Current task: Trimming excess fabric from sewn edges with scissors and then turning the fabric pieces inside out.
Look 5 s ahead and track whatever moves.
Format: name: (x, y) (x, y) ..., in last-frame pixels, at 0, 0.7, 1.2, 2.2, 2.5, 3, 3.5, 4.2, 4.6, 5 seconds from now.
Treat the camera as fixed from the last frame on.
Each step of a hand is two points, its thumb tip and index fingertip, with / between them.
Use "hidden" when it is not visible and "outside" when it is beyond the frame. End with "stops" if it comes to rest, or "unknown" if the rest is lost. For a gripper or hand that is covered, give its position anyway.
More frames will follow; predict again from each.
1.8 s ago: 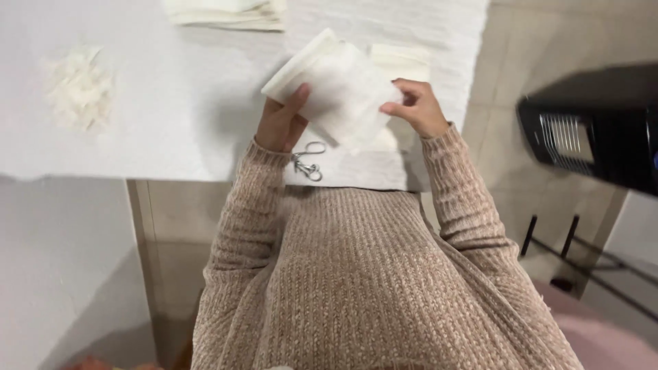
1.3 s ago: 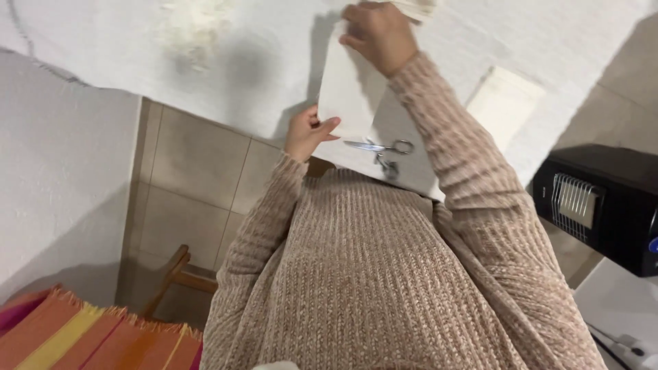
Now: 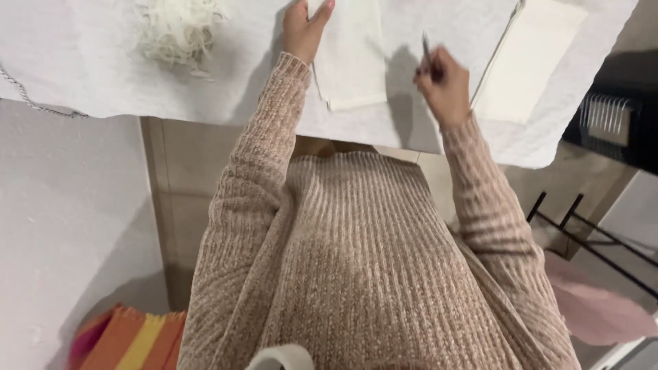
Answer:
cream sewn fabric pouch: (350, 49) (388, 80) (390, 57) (426, 64) (426, 65) (428, 66) (430, 65) (433, 69) stops
metal scissors: (432, 62) (474, 77) (467, 56) (386, 137) (387, 136) (388, 134) (388, 126) (391, 119) (392, 110) (392, 105)
left hand: (331, 1)/(316, 18) (330, 76)/(337, 67) (337, 83)/(340, 71) (368, 108)/(365, 107) (369, 109)/(367, 110) (370, 110)/(368, 111) (370, 110)/(370, 109) (372, 117)/(369, 113) (372, 121)/(371, 119) (372, 125)/(369, 122)
right hand: (419, 73)/(420, 70) (437, 102)/(448, 87) (468, 55)/(451, 58) (369, 154)/(376, 153) (366, 150)/(378, 155) (367, 147)/(379, 154) (369, 142)/(378, 149) (371, 131)/(380, 143) (371, 125)/(380, 136) (371, 120)/(380, 131)

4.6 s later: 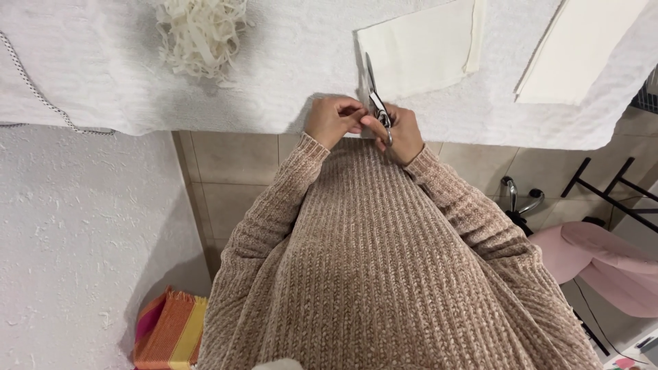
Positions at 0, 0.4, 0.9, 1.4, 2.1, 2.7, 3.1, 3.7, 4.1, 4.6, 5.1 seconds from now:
cream sewn fabric pouch: (419, 52) (422, 53) (423, 56) (428, 59) (444, 59) (444, 59) (411, 52) (385, 67) (362, 68) (377, 41) (379, 41)
metal scissors: (377, 101) (378, 96) (378, 93) (378, 83) (387, 79) (528, 26) (478, 4) (468, 50) (432, 69) (451, 57) (398, 129)
left hand: (364, 112)/(363, 109) (365, 116)/(363, 112) (363, 118)/(365, 116) (368, 123)/(366, 119) (348, 111)/(351, 106) (310, 37)/(301, 17) (358, 44)/(349, 30) (377, 32)/(378, 38) outside (320, 1)/outside (363, 95)/(359, 91)
right hand: (360, 118)/(372, 128) (360, 112)/(372, 123) (364, 108)/(375, 117) (363, 101)/(375, 111) (367, 95)/(381, 110) (503, 29)/(521, 11) (461, 11)/outside (421, 73)/(439, 23) (400, 98)/(418, 82) (420, 69)/(439, 59) (393, 150)/(397, 147)

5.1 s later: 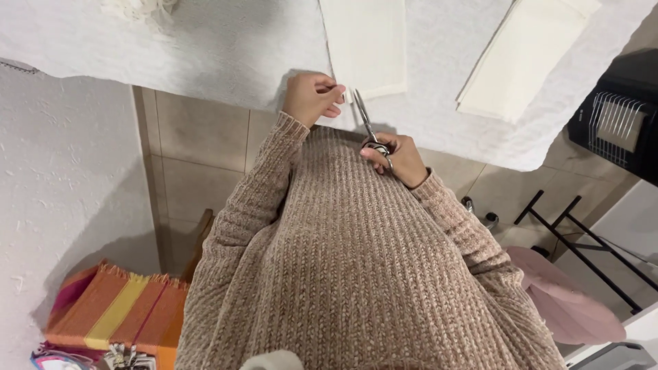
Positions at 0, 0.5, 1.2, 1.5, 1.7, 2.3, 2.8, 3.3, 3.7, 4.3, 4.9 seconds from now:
cream sewn fabric pouch: (365, 39) (373, 52) (372, 54) (372, 52) (369, 50) (371, 50) (371, 49) (371, 46) (372, 44) stops
metal scissors: (370, 132) (361, 136) (368, 149) (371, 149) (372, 149) (360, 137) (357, 130) (356, 134) (356, 127) (356, 114) (356, 102)
left hand: (341, 90)/(337, 86) (343, 98)/(343, 94) (349, 99)/(346, 102) (338, 79)/(334, 66) (344, 84)/(346, 89) (343, 96)/(340, 93) (342, 98)/(341, 96) (344, 99)/(343, 97) (344, 100)/(343, 98) (345, 102)/(345, 98) (343, 106)/(343, 102)
right hand: (363, 152)/(367, 149) (352, 152)/(355, 151) (361, 173)/(364, 168) (364, 171)/(366, 169) (364, 170)/(367, 169) (352, 155)/(356, 153) (340, 145)/(351, 146) (342, 148)/(353, 148) (342, 139)/(351, 140) (342, 128)/(349, 131) (339, 118)/(348, 123)

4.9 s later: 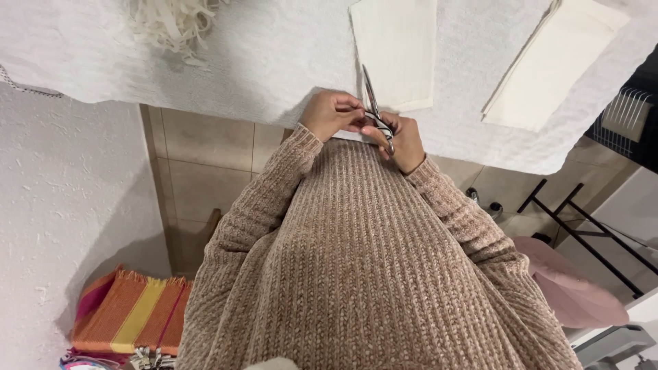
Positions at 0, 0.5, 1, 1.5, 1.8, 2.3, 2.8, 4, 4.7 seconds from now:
cream sewn fabric pouch: (396, 51) (394, 54) (391, 51) (390, 48) (391, 50) (395, 48) (395, 48) outside outside
metal scissors: (375, 110) (375, 99) (371, 81) (370, 70) (369, 64) (370, 55) (469, 29) (473, 42) (473, 42)
cream sewn fabric pouch: (553, 65) (553, 65) (553, 65) (553, 65) (553, 65) (553, 65) (553, 65) (553, 65) (524, 74)
thin cream fabric strip: hidden hidden hidden hidden (358, 69) (360, 92) hidden hidden hidden
left hand: (361, 112)/(360, 107) (364, 115)/(360, 106) (364, 120)/(363, 114) (360, 120)/(360, 113) (362, 121)/(363, 115) (360, 121)/(361, 113) (181, 20)/outside outside outside/(424, 15)
right hand: (359, 127)/(368, 131) (358, 111)/(365, 114) (358, 97)/(367, 104) (355, 85)/(365, 92) (355, 81)/(366, 89) (356, 71)/(366, 73) (483, 33)/(472, 35) outside (554, 9)/(562, 7)

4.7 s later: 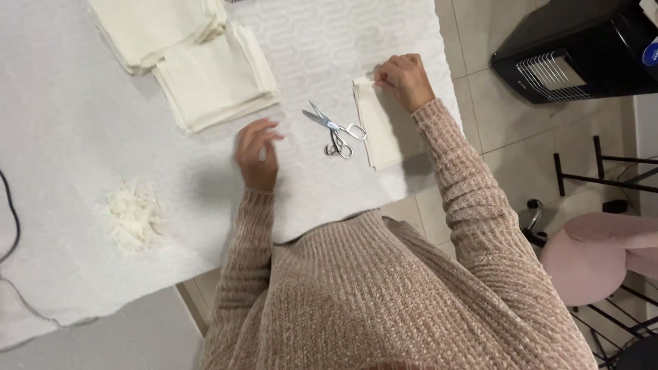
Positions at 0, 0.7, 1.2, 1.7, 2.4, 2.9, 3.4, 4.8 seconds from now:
metal scissors: (335, 129) (335, 129) (335, 129) (335, 129) (335, 129) (316, 134) (320, 115) (319, 224)
cream sewn fabric pouch: (389, 119) (385, 120) (316, 138) (327, 193) (259, 172) (273, 171) (265, 173) (263, 177)
left hand: (267, 135)/(279, 138) (377, 120)/(372, 97) (280, 142)/(284, 119) (277, 211)/(258, 187) (217, 177)/(222, 185) (272, 186)/(259, 163) (316, 236)/(303, 218) (271, 219)/(283, 216)
right hand: (377, 78)/(377, 76) (408, 127)/(417, 99) (382, 156)/(385, 146) (371, 140)/(374, 138) (301, 188)/(304, 193) (316, 139)/(324, 125) (324, 113)/(326, 107) (325, 236)/(321, 227)

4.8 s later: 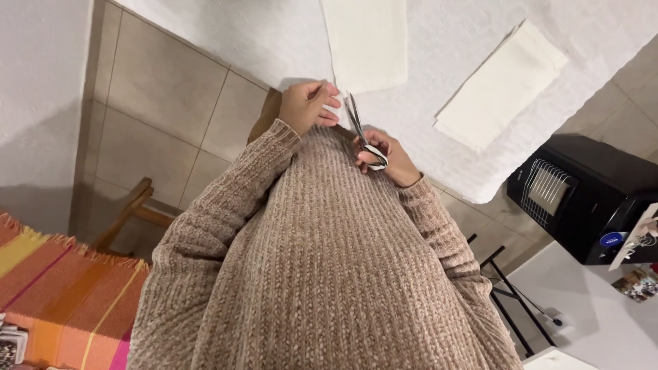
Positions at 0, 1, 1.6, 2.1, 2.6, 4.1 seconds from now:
metal scissors: (363, 137) (368, 133) (362, 132) (364, 130) (362, 131) (362, 108)
cream sewn fabric pouch: (366, 36) (369, 35) (372, 39) (378, 42) stops
left hand: (327, 84)/(334, 93) (337, 79)/(341, 96) (346, 95)/(341, 92) (348, 99)/(347, 96) (347, 99)/(347, 95) (348, 106)/(348, 99)
right hand: (357, 152)/(356, 140) (362, 150)/(363, 143) (354, 149)/(357, 144) (348, 143)/(357, 140) (344, 144)/(358, 146) (341, 115)/(351, 122)

